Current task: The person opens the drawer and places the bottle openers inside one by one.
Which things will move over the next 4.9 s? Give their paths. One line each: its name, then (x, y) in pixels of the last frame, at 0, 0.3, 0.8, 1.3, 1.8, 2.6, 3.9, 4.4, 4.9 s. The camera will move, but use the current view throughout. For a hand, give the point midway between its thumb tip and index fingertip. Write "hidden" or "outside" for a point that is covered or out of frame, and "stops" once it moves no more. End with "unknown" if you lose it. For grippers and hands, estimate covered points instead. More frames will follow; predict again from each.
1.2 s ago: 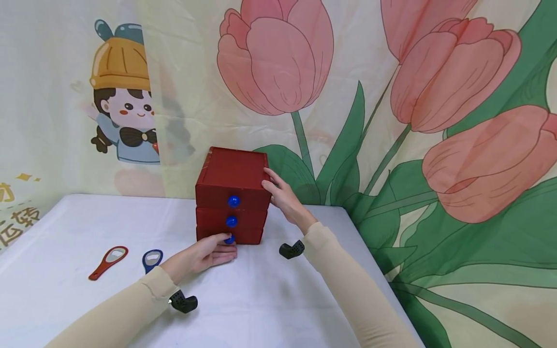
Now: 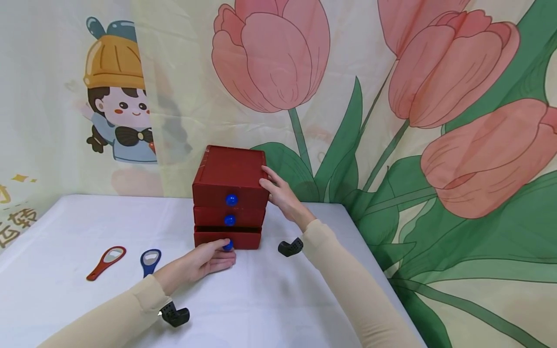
red bottom drawer with blue knob: (230, 237) (228, 239) (226, 242) (225, 245) (224, 247) (224, 252) stops
left hand: (227, 245) (226, 248) (225, 254) (223, 260) (223, 266) (223, 276) (187, 277) (166, 265) (152, 253)

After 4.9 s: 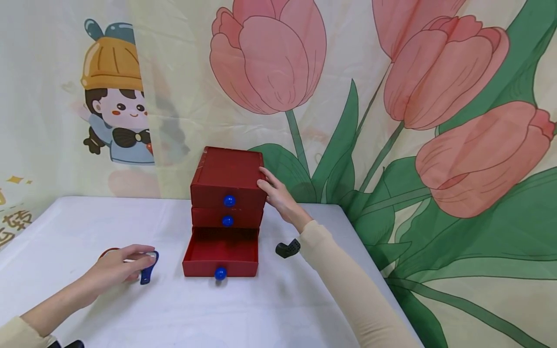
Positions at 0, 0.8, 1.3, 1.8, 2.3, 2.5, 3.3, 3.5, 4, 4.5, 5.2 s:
blue bottle opener: (148, 267) (148, 267) (148, 265) (152, 264) (154, 264) (155, 264) (160, 255) (163, 248) (178, 242) (198, 244) (224, 247)
left hand: (149, 254) (143, 258) (146, 260) (154, 261) (155, 262) (155, 263) (164, 254) (168, 249) (183, 245) (201, 247) (225, 249)

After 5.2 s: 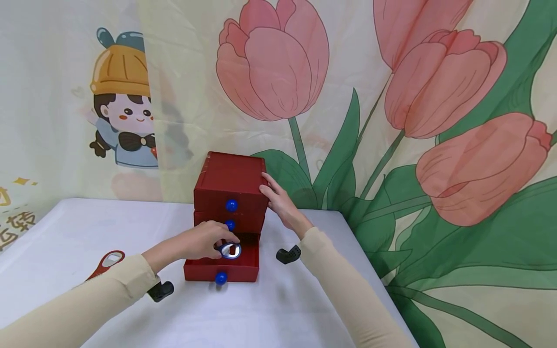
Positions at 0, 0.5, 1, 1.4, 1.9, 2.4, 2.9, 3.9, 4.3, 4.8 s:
blue bottle opener: (227, 250) (237, 255) (241, 257) (240, 261) stops
left hand: (227, 253) (236, 257) (240, 258) (241, 261) (234, 258) (215, 251) (194, 242) (122, 251) (106, 259) (104, 264)

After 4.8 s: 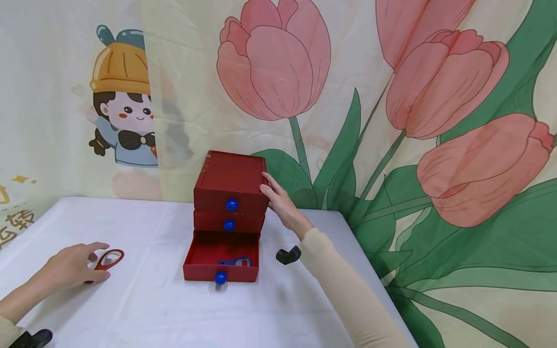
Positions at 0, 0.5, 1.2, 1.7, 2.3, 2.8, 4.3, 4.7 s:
red bottle opener: (105, 264) (110, 264) (116, 261) (127, 254) (141, 246) (159, 240) (210, 249) (216, 252)
left hand: (103, 264) (106, 266) (113, 262) (125, 254) (140, 247) (160, 243) (207, 251) (212, 252)

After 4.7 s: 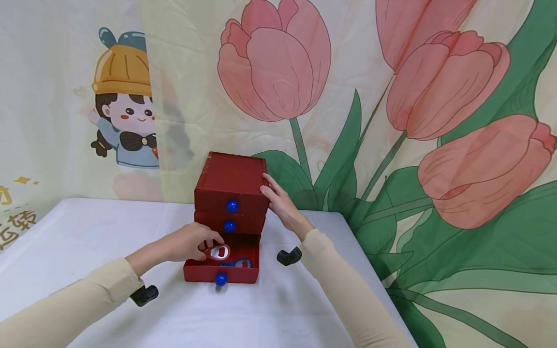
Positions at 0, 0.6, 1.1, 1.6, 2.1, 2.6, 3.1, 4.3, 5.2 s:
left hand: (212, 253) (216, 258) (216, 261) (216, 262) (212, 254) (195, 245) (181, 251) (174, 280) (195, 283)

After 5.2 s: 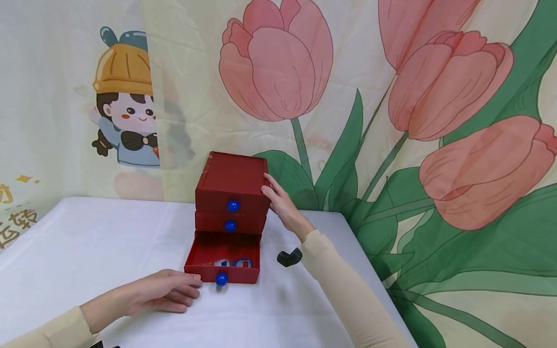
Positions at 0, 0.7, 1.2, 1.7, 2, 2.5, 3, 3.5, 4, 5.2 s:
red bottom drawer with blue knob: (223, 257) (223, 257) (223, 257) (223, 257) (225, 256) (226, 255) (225, 255) (226, 254) (227, 252) (228, 245)
left hand: (196, 283) (210, 283) (219, 282) (220, 282) (222, 280) (224, 277) (224, 275) (224, 270) (225, 265) (226, 255)

